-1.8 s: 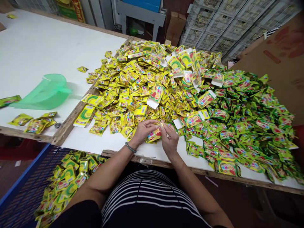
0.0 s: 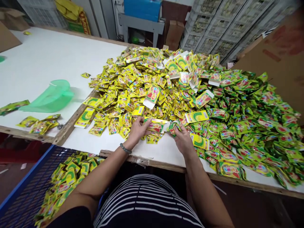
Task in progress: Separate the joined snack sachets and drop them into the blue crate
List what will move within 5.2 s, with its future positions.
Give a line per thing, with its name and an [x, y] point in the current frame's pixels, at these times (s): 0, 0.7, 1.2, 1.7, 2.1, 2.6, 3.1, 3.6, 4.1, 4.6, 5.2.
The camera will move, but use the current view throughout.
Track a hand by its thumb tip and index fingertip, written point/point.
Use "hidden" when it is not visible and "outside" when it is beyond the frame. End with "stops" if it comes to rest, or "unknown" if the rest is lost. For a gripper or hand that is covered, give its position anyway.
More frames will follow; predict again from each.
green snack sachet: [173, 127] [163, 123] hidden hidden hidden hidden hidden hidden hidden hidden hidden
yellow snack sachet: hidden hidden hidden [163, 130] [166, 130] [168, 125] [165, 125] [167, 125] hidden hidden hidden
left hand: [153, 120]/[146, 122] [158, 123]/[155, 125] [161, 129]/[158, 126] [158, 122]/[154, 119] [158, 123]/[155, 121] [162, 128]/[159, 125] [161, 126]/[159, 124] [163, 130]/[162, 125] [163, 124]/[161, 121] [163, 123]/[161, 121] [161, 117]/[158, 113]
right hand: [174, 128]/[173, 126] [164, 122]/[161, 122] [160, 124]/[162, 122] [159, 128]/[164, 131] [169, 123]/[170, 125] [170, 120]/[168, 123] [165, 125]/[163, 125] [164, 125]/[168, 123] [167, 122]/[168, 118] [166, 122]/[168, 119] [164, 121]/[164, 119]

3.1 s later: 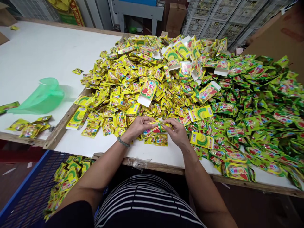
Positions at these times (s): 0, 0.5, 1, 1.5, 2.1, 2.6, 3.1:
yellow watermelon-print carton: [153, 130] [154, 128] [155, 128] [155, 127] [156, 123] [155, 126] [156, 128]
left hand: [158, 126]/[156, 123] [161, 130]/[160, 124] [160, 124]/[159, 120] [160, 123]/[159, 120] [158, 116]/[155, 111] [158, 120]/[154, 114] [161, 122]/[156, 117]
right hand: [163, 125]/[161, 124] [162, 124]/[167, 122] [165, 121]/[167, 116] [164, 121]/[167, 117] [162, 121]/[162, 117] [160, 123]/[159, 117] [162, 123]/[162, 123]

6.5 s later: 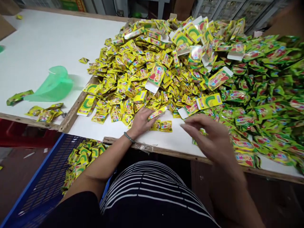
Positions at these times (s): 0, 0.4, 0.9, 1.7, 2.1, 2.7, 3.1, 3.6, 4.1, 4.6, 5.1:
yellow watermelon-print carton: [156, 114] [156, 119] [164, 123] [165, 124] [164, 125] [163, 126] [162, 123] [163, 121] [161, 120] [165, 118] [165, 122]
yellow snack sachet: [165, 126] [174, 123] [176, 121] hidden hidden hidden hidden hidden hidden hidden hidden
green snack sachet: hidden hidden hidden [190, 133] [178, 121] [175, 121] hidden hidden hidden hidden hidden
left hand: [158, 118]/[157, 112] [159, 118]/[158, 114] [170, 122]/[168, 120] [170, 122]/[167, 120] [170, 122]/[168, 120] [171, 125]/[169, 121] [171, 120]/[168, 116] [168, 117]/[167, 114] [167, 115]/[165, 112] [169, 117]/[168, 108] [170, 118]/[168, 111]

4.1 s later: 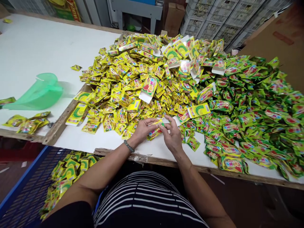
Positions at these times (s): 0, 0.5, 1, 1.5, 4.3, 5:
yellow watermelon-print carton: [199, 110] [199, 110] [199, 110] [199, 110] [159, 125] [159, 134]
left hand: [161, 125]/[160, 121] [163, 127]/[162, 117] [164, 128]/[162, 120] [163, 126]/[161, 120] [162, 120]/[159, 119] [166, 128]/[164, 128]
right hand: [161, 126]/[166, 117] [166, 125]/[166, 122] [165, 125]/[165, 123] [164, 124]/[163, 124] [179, 107]/[177, 109] [167, 128]/[173, 128]

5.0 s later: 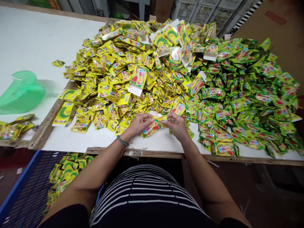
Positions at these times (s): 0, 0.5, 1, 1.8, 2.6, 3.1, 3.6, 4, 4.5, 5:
green snack sachet: hidden [170, 130] [165, 121] hidden hidden hidden hidden hidden hidden hidden
left hand: [157, 121]/[155, 122] [158, 125]/[154, 123] [158, 127]/[155, 123] [158, 126]/[155, 121] [153, 117]/[151, 113] [154, 120]/[149, 114] [154, 121]/[153, 115] [155, 122]/[154, 117] [155, 123]/[154, 118] [152, 119]/[151, 114]
right hand: [159, 121]/[165, 121] [170, 127]/[177, 130] [167, 124]/[171, 120] [160, 121]/[159, 120] [156, 121]/[159, 114] [156, 121]/[156, 118] [157, 121]/[156, 119] [157, 124]/[156, 122] [159, 128]/[159, 127] [157, 129]/[157, 126]

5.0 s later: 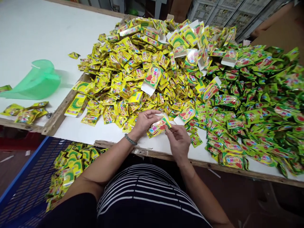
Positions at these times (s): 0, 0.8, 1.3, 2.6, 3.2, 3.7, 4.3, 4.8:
yellow watermelon-print carton: [187, 115] [187, 115] [188, 116] [139, 126] [146, 134] [149, 131] [149, 132] [150, 133]
green snack sachet: hidden hidden hidden hidden hidden hidden [173, 138] [169, 132]
left hand: [164, 119]/[162, 114] [165, 119]/[163, 115] [140, 127]/[141, 121] [144, 117]/[140, 110] [156, 131]/[153, 126] [156, 127]/[152, 123] [156, 127]/[153, 123] [158, 129]/[156, 127]
right hand: [167, 129]/[168, 126] [167, 129]/[165, 127] [180, 123]/[176, 114] [149, 127]/[151, 123] [167, 131]/[173, 132] [174, 141]/[173, 131] [175, 143]/[169, 134] unknown

